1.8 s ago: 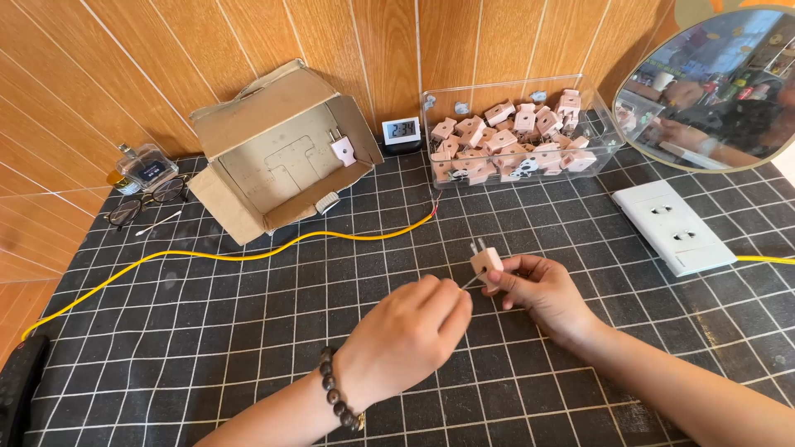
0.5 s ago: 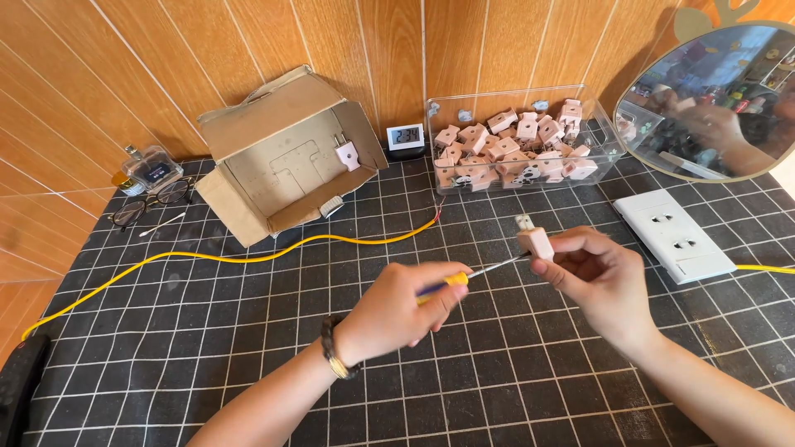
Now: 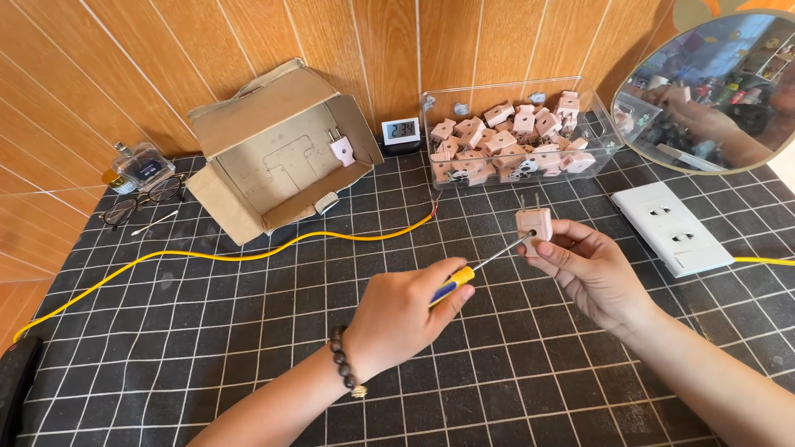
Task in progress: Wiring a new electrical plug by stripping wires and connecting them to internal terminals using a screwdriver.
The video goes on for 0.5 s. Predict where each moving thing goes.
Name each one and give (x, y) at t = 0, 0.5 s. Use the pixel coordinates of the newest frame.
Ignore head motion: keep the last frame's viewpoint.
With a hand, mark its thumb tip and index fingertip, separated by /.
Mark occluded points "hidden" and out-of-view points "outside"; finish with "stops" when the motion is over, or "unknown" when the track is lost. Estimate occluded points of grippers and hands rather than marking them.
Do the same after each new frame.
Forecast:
left hand: (463, 289)/(468, 264) (467, 293)/(463, 284)
right hand: (540, 244)/(531, 228) (543, 260)/(536, 227)

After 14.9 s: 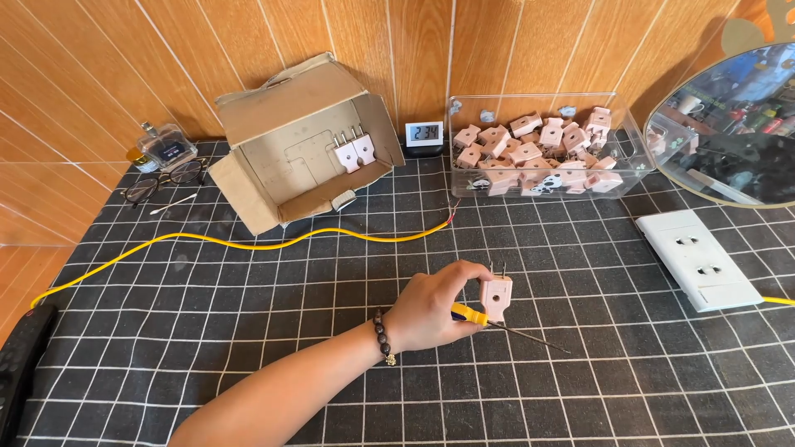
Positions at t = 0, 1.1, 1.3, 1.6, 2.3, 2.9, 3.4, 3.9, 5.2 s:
yellow-handled screwdriver: (484, 320) (488, 321) (488, 317) (486, 315) (492, 295) (472, 289) (462, 269) stops
pink two-pin plug: (496, 296) (496, 297) (490, 289) (492, 288) (504, 277) (524, 255) (521, 258) (519, 254) (537, 258)
left hand: (477, 323)/(488, 280) (479, 324)/(488, 281) (481, 318)/(480, 272) (482, 312)/(481, 267) (498, 303)/(488, 261) (467, 290)/(473, 281) (453, 277)/(467, 265) (450, 279)/(464, 266) (445, 264)/(458, 261)

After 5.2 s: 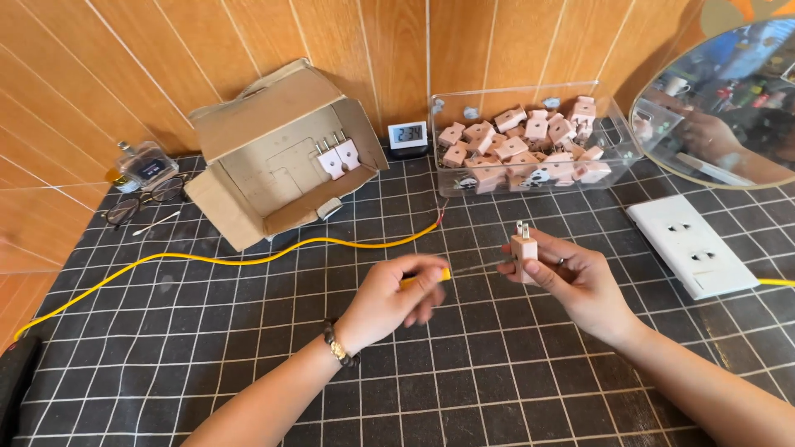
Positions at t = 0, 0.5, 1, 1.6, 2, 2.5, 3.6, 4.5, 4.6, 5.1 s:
pink two-pin plug: (524, 256) (521, 257) (521, 259) (512, 269) stops
left hand: (431, 268)/(445, 264) (438, 271)/(448, 257) (432, 270)/(447, 254) (427, 268)/(437, 262) (428, 271)/(437, 256) (432, 274)/(444, 250) (435, 278)/(442, 258) (432, 269)/(440, 270) (434, 276)/(440, 273) (441, 283)/(444, 262)
right hand: (527, 263)/(517, 229) (521, 266)/(514, 232) (520, 263)/(512, 235) (512, 268)/(501, 248) stops

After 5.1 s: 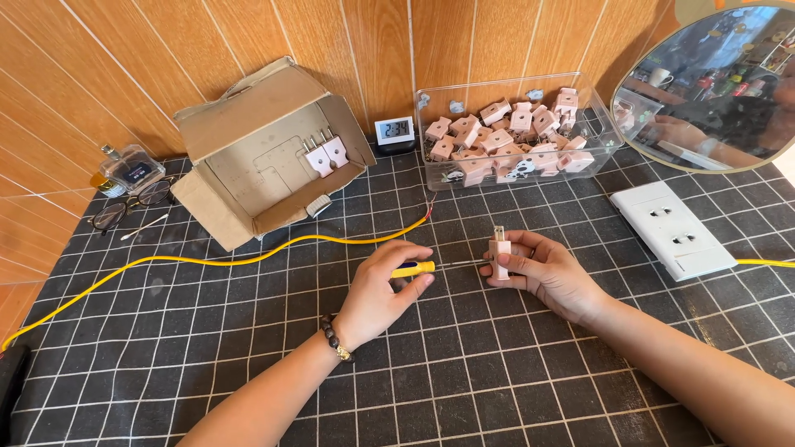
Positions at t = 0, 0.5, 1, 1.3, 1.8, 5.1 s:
pink two-pin plug: (501, 257) (520, 252) (522, 246) (549, 220) stops
left hand: (429, 274)/(431, 254) (429, 268)/(432, 263) (420, 263)/(424, 261) (420, 264)/(422, 262) (419, 263)/(421, 262) (368, 432)/(376, 420)
right hand: (500, 257)/(491, 239) (508, 251)/(512, 235) (510, 262)/(508, 234) (546, 238)/(542, 209) (557, 205)/(566, 181) outside/(443, 419)

